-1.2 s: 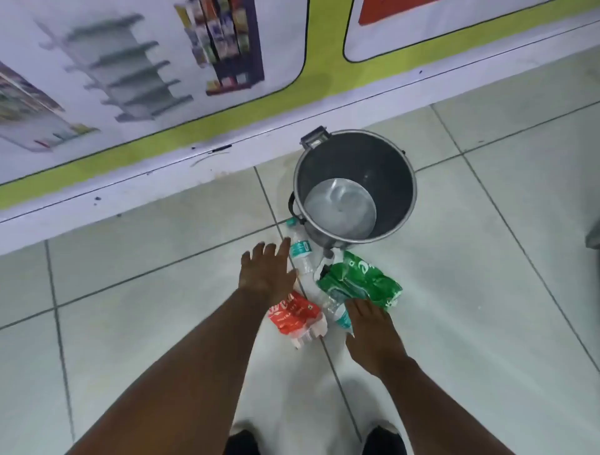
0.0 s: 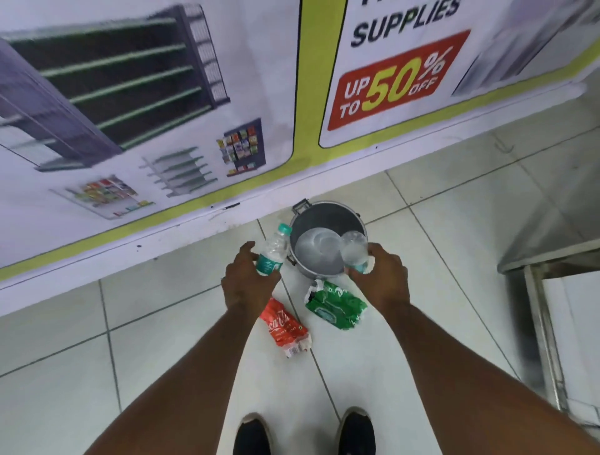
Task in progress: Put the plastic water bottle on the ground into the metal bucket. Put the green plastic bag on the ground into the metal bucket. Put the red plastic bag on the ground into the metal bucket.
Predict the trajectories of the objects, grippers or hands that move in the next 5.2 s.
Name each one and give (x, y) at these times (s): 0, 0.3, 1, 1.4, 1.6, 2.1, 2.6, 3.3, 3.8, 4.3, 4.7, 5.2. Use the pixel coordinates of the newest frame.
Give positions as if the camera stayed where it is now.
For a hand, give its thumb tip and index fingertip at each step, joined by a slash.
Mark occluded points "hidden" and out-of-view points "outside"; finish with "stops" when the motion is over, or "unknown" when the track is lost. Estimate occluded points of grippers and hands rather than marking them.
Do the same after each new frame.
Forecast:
clear plastic water bottle with teal label: (272, 255) (272, 239) (311, 223) (317, 239) (317, 239) (317, 239) (317, 239) (317, 239) (317, 239) hidden hidden hidden
clear plastic water bottle with teal label: (355, 251) (338, 231) (326, 252) (326, 252) (326, 252) (326, 252) (326, 252) (326, 252) (326, 252) hidden hidden hidden
green Sprite plastic bag: (335, 304) (335, 304) (335, 304) (335, 304) (335, 304) (335, 304) (331, 306) (355, 294) (339, 227) (322, 238) stops
left hand: (280, 270)/(253, 243) (278, 257)/(250, 227) (322, 241)/(301, 211) (298, 256)/(276, 224) (289, 284)/(270, 245) (284, 309)/(272, 275) (285, 312)/(274, 282) (278, 294)/(260, 256) (279, 281)/(262, 246) (264, 291)/(248, 259) (253, 309)/(244, 280) (237, 323)/(224, 297)
right hand: (349, 267)/(362, 256) (352, 257)/(378, 220) (402, 270)/(418, 236) (383, 267)/(394, 235) (362, 281)/(370, 250) (330, 321)/(338, 297) (329, 317)/(332, 302) (366, 282)/(361, 278) (356, 217)/(351, 212) (335, 272)/(326, 256) (275, 323)/(284, 305) (280, 331)/(280, 323)

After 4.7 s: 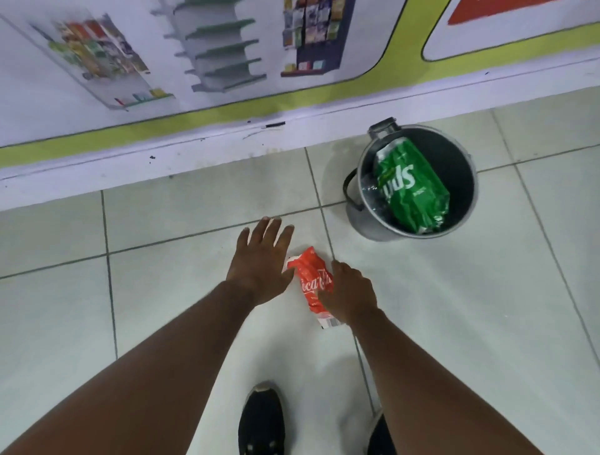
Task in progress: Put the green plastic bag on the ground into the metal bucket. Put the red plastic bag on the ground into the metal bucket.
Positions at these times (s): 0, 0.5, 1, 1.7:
red Coca-Cola plastic bag: (316, 284) (322, 301) (502, 158) (418, 161)
left hand: (297, 264)/(288, 222) (270, 278)/(256, 240) (348, 219)/(325, 154) (348, 181)/(329, 107)
right hand: (319, 287)/(333, 265) (323, 298)/(323, 288) (484, 168)/(492, 167) (467, 167)/(519, 107)

